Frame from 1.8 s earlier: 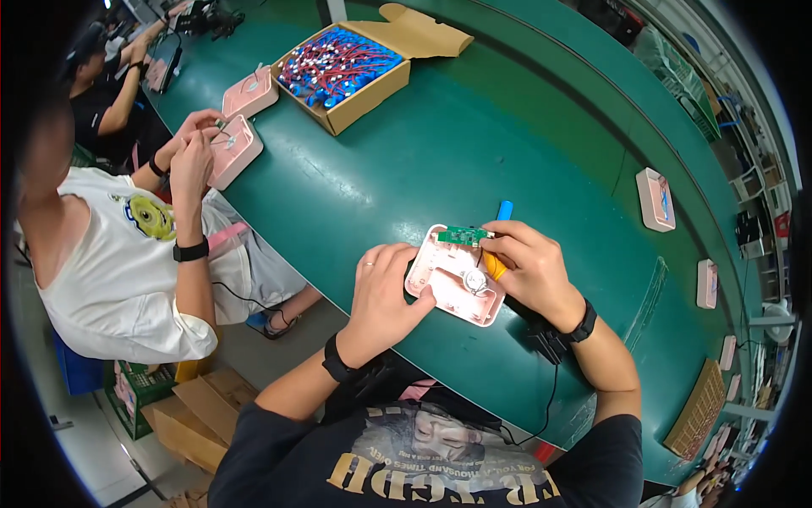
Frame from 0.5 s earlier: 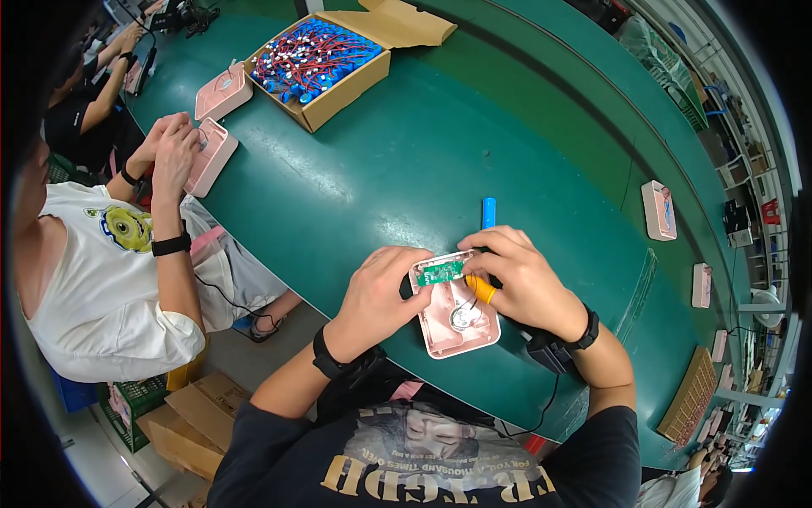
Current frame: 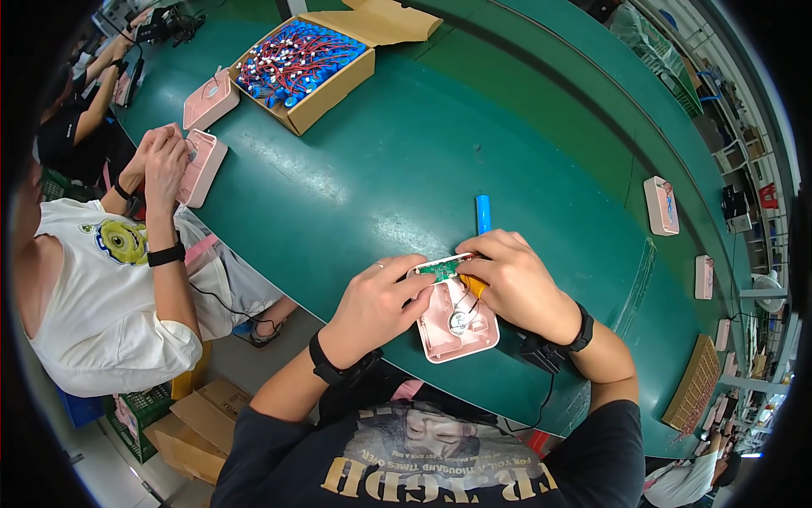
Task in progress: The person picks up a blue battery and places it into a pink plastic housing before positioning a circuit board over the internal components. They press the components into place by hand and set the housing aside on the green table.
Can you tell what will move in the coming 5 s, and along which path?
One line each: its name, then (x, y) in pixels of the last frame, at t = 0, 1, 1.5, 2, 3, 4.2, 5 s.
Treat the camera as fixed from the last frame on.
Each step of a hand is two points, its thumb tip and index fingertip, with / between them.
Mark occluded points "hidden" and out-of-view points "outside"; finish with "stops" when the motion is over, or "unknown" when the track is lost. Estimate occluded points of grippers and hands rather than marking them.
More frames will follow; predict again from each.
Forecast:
pink plastic housing: (455, 310) (437, 300) (409, 265) (408, 251) (405, 245) (407, 279) (424, 277)
green circuit board: (439, 271) (413, 266) (384, 235) (381, 221) (381, 220) (388, 248) (400, 251)
blue cylindrical battery: (483, 213) (483, 213) (483, 213) (483, 213) (483, 213) (457, 222) (439, 269)
left hand: (425, 289)/(429, 279) (406, 285)/(411, 272) (378, 259)/(374, 253) (373, 245)/(367, 245) (371, 242)/(367, 249) (380, 266)/(375, 263) (396, 264)/(387, 263)
right hand: (468, 281)/(464, 271) (482, 253)/(461, 235) (478, 275)/(461, 261) (439, 262)/(421, 262) (431, 268)/(419, 255) (461, 235)/(444, 215) (435, 265)/(427, 246)

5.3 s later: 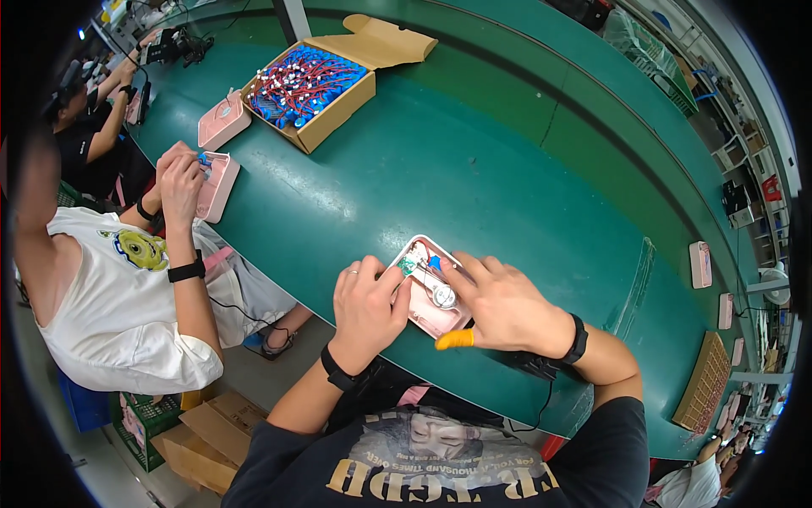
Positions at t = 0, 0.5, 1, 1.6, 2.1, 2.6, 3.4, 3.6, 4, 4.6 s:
pink plastic housing: (431, 288) (592, 151) (709, 168) (757, 226) (679, 176) (661, 202) (687, 222) stops
green circuit board: (407, 265) (515, 135) hidden hidden hidden hidden hidden hidden hidden hidden
blue cylindrical battery: (438, 265) (570, 149) (662, 167) (668, 175) (675, 184) (672, 206) (702, 234) stops
pink plastic housing: (216, 187) (216, 187) (216, 187) (216, 187) (216, 187) (216, 187) (216, 187) (216, 187) (329, 195) (421, 234)
green circuit board: hidden hidden hidden hidden hidden hidden hidden (257, 190) (292, 184) (402, 195)
blue cylindrical battery: (204, 161) (204, 161) (204, 161) (204, 161) (204, 161) (204, 161) (204, 161) (204, 161) (329, 161) (438, 220)
left hand: (405, 281)/(397, 283) (363, 274)/(357, 243) (363, 279)/(355, 245) (358, 273)/(352, 241) (382, 271)/(371, 240) (390, 266)/(376, 237) (388, 272)/(383, 252) (313, 247)/(294, 231) (342, 240)/(320, 225) (396, 281)/(384, 236)
right hand: (451, 321)/(451, 266) (525, 188)/(549, 156) (607, 157)/(640, 162) (606, 177)/(642, 160) (621, 170)/(618, 153) (604, 160)/(596, 154) (603, 153)/(597, 142) (596, 147)/(588, 150) (593, 152)/(585, 157) (587, 152)/(580, 159)

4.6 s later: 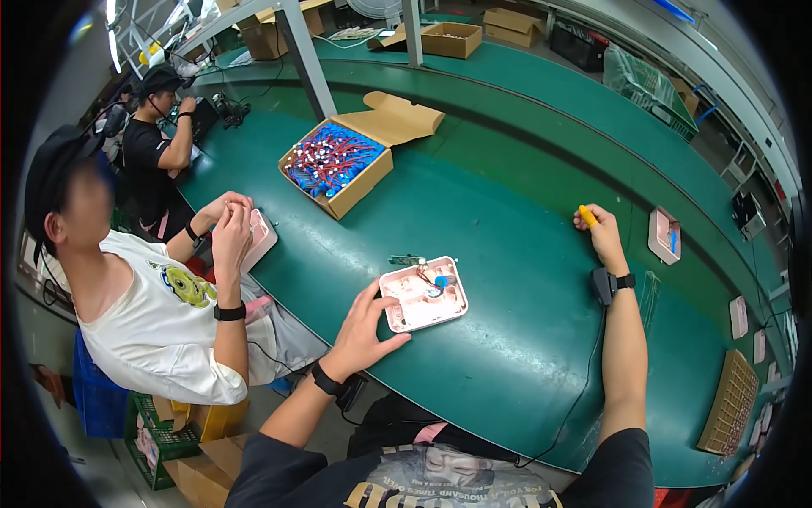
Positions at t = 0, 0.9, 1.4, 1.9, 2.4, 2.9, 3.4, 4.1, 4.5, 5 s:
left hand: (404, 338)/(393, 297) (357, 202)/(338, 166) outside (303, 56)/(268, 50) (417, 41)/(388, 5) (390, 46)/(368, 12) (370, 51)/(350, 19) (434, 198)/(438, 178) (430, 218)/(434, 187) (435, 219)/(437, 195)
right hand: (582, 207)/(576, 215) (568, 225)/(570, 198) (558, 228)/(564, 200) (559, 221)/(567, 195) (563, 223)/(572, 196) unknown

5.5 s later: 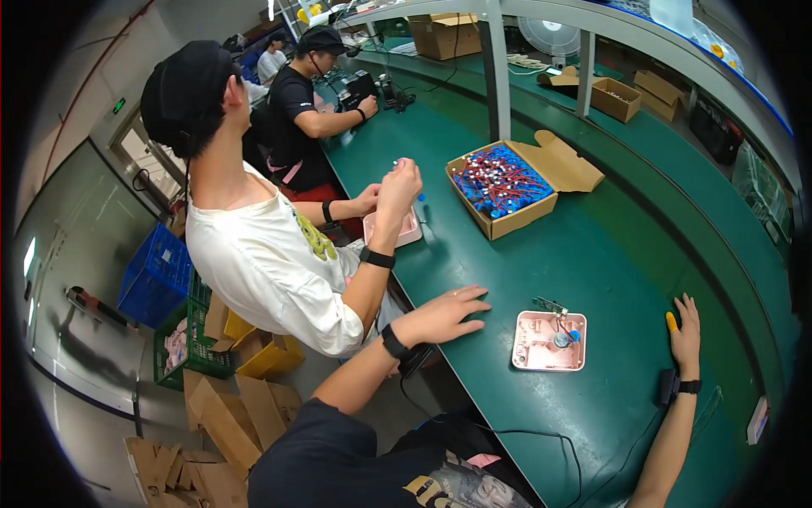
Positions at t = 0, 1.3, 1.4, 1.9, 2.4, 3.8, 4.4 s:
pink plastic housing: (549, 342) (551, 334) (552, 335) (552, 351) (552, 351) (533, 366) (526, 365)
green circuit board: (549, 306) (557, 297) (558, 299) (570, 320) (555, 356) stops
blue cylindrical battery: (574, 337) (576, 322) (576, 324) (592, 334) (598, 335) (601, 346) hidden
left hand: (480, 327)/(488, 305) (521, 374)/(536, 292) (520, 374)/(536, 292) (543, 321)/(548, 305) (530, 330)/(526, 322) (499, 354)/(497, 354) (494, 368)/(499, 355)
right hand: (673, 319)/(677, 299) (619, 326)/(612, 308) (610, 329)/(603, 311) (583, 345)/(580, 328) (598, 341)/(589, 325) (597, 355)/(593, 341) (599, 353)/(596, 342)

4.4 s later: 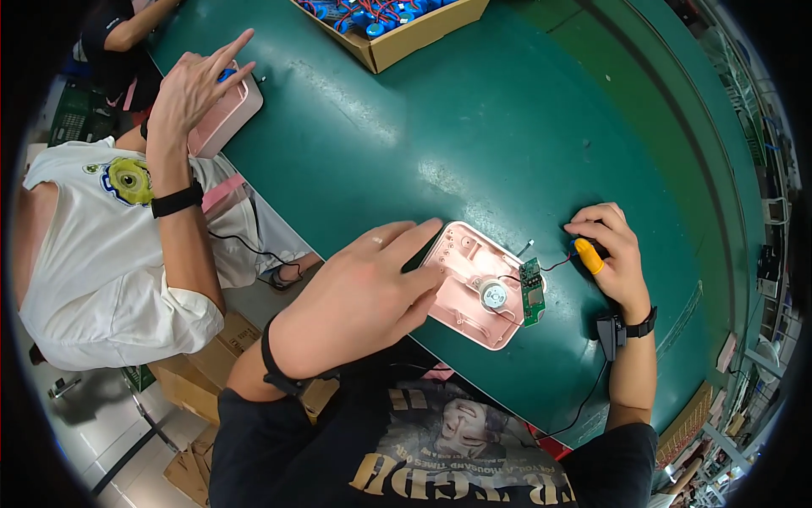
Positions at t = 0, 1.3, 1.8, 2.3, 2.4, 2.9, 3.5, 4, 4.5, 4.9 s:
pink plastic housing: (475, 286) (470, 286) (477, 288) (482, 283) (479, 280) (492, 281) (488, 282) (484, 275) (487, 292) (488, 297)
green circuit board: (533, 292) (533, 292) (533, 292) (533, 292) (533, 292) (521, 286) (508, 279) (504, 262) (470, 268) (458, 264)
left hand: (426, 301)/(429, 279) (415, 307)/(420, 288) (419, 317)/(429, 282) (445, 315)/(444, 240) (446, 313)/(446, 241) (500, 301)/(497, 286) (480, 273)/(477, 266) (455, 271)/(461, 218) (456, 274)/(468, 224) (458, 276)/(463, 240)
right hand: (575, 247)/(570, 229) (472, 300)/(460, 286) (537, 279)/(501, 254) (560, 284)/(548, 252) (543, 296)/(531, 265) (532, 275)/(527, 252) (525, 297)/(520, 280) (533, 283)/(533, 266) (510, 276)/(511, 258) (505, 273)/(497, 254)

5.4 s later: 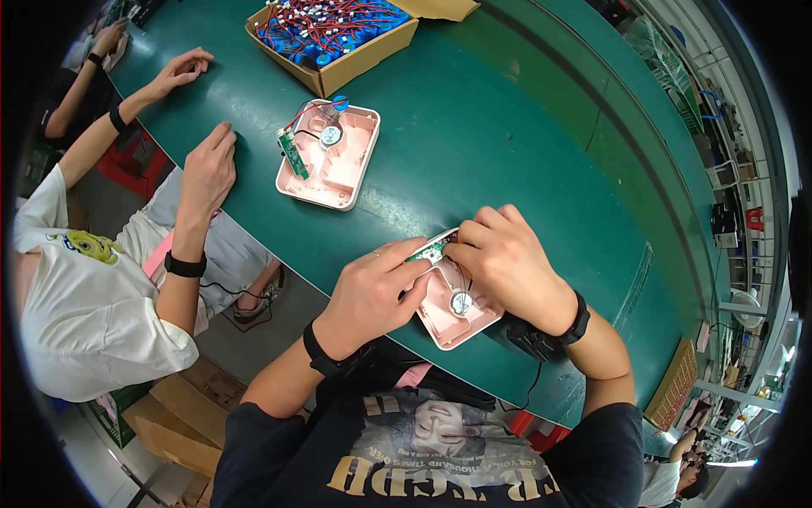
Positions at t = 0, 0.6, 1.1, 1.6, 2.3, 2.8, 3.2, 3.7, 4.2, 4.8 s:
blue cylindrical battery: hidden (499, 240) (516, 237) (516, 237) (516, 237) (516, 237) (516, 237) (505, 235) (504, 283) (474, 275)
left hand: (425, 274)/(427, 262) (422, 277)/(422, 269) (421, 279)/(422, 271) (410, 275)/(411, 271) (410, 276)/(410, 270) (415, 279)/(418, 271) stops
right hand: (466, 264)/(456, 252) (510, 267)/(494, 243) (497, 290)/(490, 270) (487, 314)/(471, 273) (503, 306)/(489, 294) (463, 303)/(465, 271) (455, 309)/(458, 271) (480, 256)/(476, 222) (484, 280)/(473, 247) (476, 279)/(461, 251)

